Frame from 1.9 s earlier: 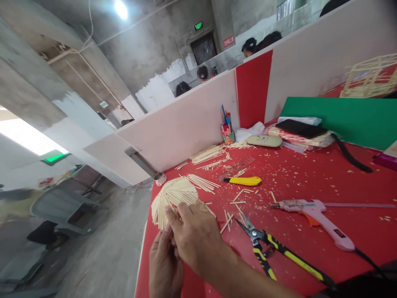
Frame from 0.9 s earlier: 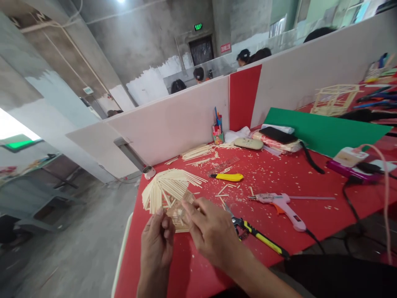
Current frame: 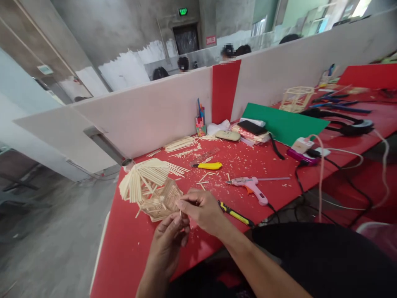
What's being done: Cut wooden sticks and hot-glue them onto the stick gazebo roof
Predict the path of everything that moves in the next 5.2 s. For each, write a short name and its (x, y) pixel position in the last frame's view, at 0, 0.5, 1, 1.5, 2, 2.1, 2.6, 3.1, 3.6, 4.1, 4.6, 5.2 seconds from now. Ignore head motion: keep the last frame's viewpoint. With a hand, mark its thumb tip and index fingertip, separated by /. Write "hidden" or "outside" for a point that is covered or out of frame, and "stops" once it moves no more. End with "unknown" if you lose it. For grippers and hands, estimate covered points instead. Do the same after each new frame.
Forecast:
yellow utility knife: (208, 166) (208, 166) (202, 163) (207, 208) (203, 209) (202, 211) (206, 214) (202, 219) (203, 220) (203, 222) (204, 226) (199, 222)
thin wooden stick: (181, 213) (196, 208) (187, 204) (190, 207) (185, 206) (184, 207) (185, 209) (144, 194) (142, 185) stops
left hand: (181, 217)/(182, 219) (198, 211)/(199, 210) (189, 207)/(191, 207) (193, 207)/(195, 210) (187, 209)/(188, 212) (186, 211)/(187, 214) (188, 213)/(187, 215) (148, 198)/(149, 208) (146, 187)/(144, 203) (144, 187)/(144, 203) (144, 192)/(142, 198) (144, 188)/(143, 200)
right hand: (178, 201)/(177, 214) (215, 186)/(213, 183) (208, 169)/(204, 162) (215, 215)/(206, 199) (210, 217)/(202, 201) (209, 219)/(200, 202) (212, 223)/(202, 205) (210, 226)/(200, 209) (211, 228)/(202, 210) (210, 229)/(202, 213) (211, 233)/(203, 218) (204, 229)/(197, 213)

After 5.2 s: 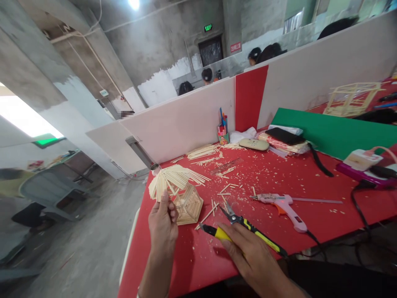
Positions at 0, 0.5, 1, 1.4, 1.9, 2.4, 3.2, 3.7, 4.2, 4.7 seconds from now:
yellow utility knife: (220, 233) (193, 201) (186, 198) (186, 198) (188, 199) (209, 193) (225, 219) (228, 223) (233, 225) (231, 230)
thin wooden stick: (166, 190) (171, 196) (169, 193) (169, 193) (170, 195) (199, 216) (207, 212) (209, 218) (208, 220) (210, 223)
left hand: (169, 191)/(168, 202) (169, 197)/(168, 198) (168, 199)/(168, 199) (168, 199)/(168, 197) (170, 201)/(169, 202) (201, 219)/(200, 221) (210, 218)/(209, 220) (214, 223)/(212, 223) (212, 224)/(212, 226) (212, 227)/(212, 229)
right hand: (225, 242)/(218, 224) (193, 208)/(191, 195) (185, 202)/(184, 188) (185, 203)/(184, 188) (187, 204)/(185, 190) (195, 204)/(196, 194) (229, 228)/(221, 209) (233, 233)/(223, 213) (243, 232)/(230, 211) (238, 239)/(226, 219)

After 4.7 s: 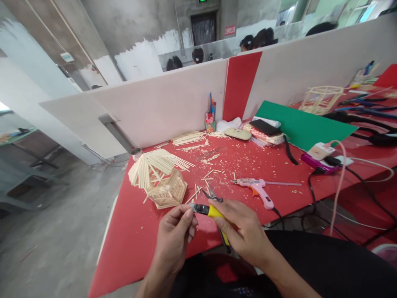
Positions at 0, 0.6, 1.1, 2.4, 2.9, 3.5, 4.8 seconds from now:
yellow utility knife: (212, 211) (230, 164) (197, 164) (173, 174) stops
pink hot glue gun: (256, 185) (256, 185) (256, 185) (227, 157) (168, 161) (174, 163) (174, 163)
thin wooden stick: (192, 206) (190, 236) (161, 196) (154, 191) (150, 198) (155, 196) (153, 196)
left hand: (194, 209)/(193, 212) (187, 225)/(188, 233) (164, 201)/(167, 205) (156, 196)/(161, 203) (151, 203)/(159, 207) (157, 203)/(164, 209) (154, 203)/(159, 210)
right hand: (217, 219)/(208, 202) (226, 173)/(225, 164) (194, 163)/(194, 165) (228, 174)/(231, 166) (176, 171)/(178, 159) (181, 172)/(184, 161) (182, 172)/(184, 162)

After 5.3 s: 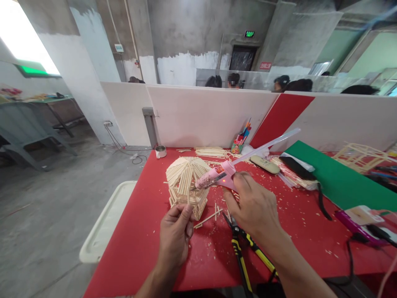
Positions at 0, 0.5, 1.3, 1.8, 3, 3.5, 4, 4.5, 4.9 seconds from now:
pink hot glue gun: (222, 175) (230, 176) (281, 210) (227, 184) (238, 191) (247, 192) (285, 223) (290, 229) (290, 229)
thin wooden stick: (189, 197) (191, 193) (196, 191) (194, 193) (192, 192) (189, 190) (191, 186) (192, 182) (192, 182)
left hand: (193, 205)/(191, 213) (194, 199)/(193, 207) (198, 198)/(195, 207) (198, 202)/(194, 211) (195, 202)/(191, 209) (193, 200)/(190, 207) (195, 193)/(193, 200) (195, 189)/(191, 199) (193, 189)/(191, 198)
right hand: (228, 187)/(229, 177) (227, 188)/(237, 183) (270, 220)/(274, 223) (225, 196)/(224, 198) (231, 204)/(232, 200) (241, 206)/(243, 203) (287, 229)/(289, 233) (218, 194)/(212, 190) (197, 178)/(196, 180)

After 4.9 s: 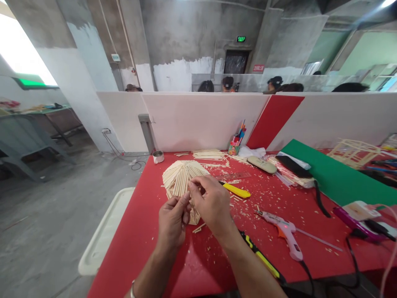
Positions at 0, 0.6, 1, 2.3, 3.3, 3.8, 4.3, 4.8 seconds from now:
left hand: (189, 194)/(187, 203) (187, 198)/(185, 202) (187, 198)/(184, 203) (185, 196)/(185, 204) (186, 196)/(186, 202) (186, 200)/(188, 200) (192, 208)/(193, 211) (202, 221)/(200, 226)
right hand: (192, 183)/(191, 184) (192, 183)/(190, 184) (192, 185)/(191, 187) (191, 184)/(189, 184) (197, 182)/(191, 173) (206, 190)/(206, 195) (211, 201)/(209, 205) (216, 220)/(212, 222)

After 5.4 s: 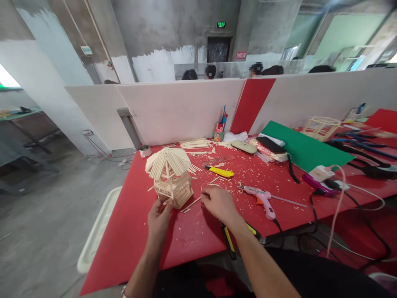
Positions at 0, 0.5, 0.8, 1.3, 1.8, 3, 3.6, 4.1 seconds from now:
thin wooden stick: (191, 204) (191, 204) (191, 204) (195, 200) (172, 196) (139, 182) (152, 183) (161, 178)
right hand: (204, 195)/(202, 198) (196, 172)/(198, 167) (198, 178)/(200, 173) (199, 199)/(201, 199) (190, 196)/(185, 185) (165, 185)/(165, 174) (183, 178)/(180, 170) (178, 182)/(170, 171)

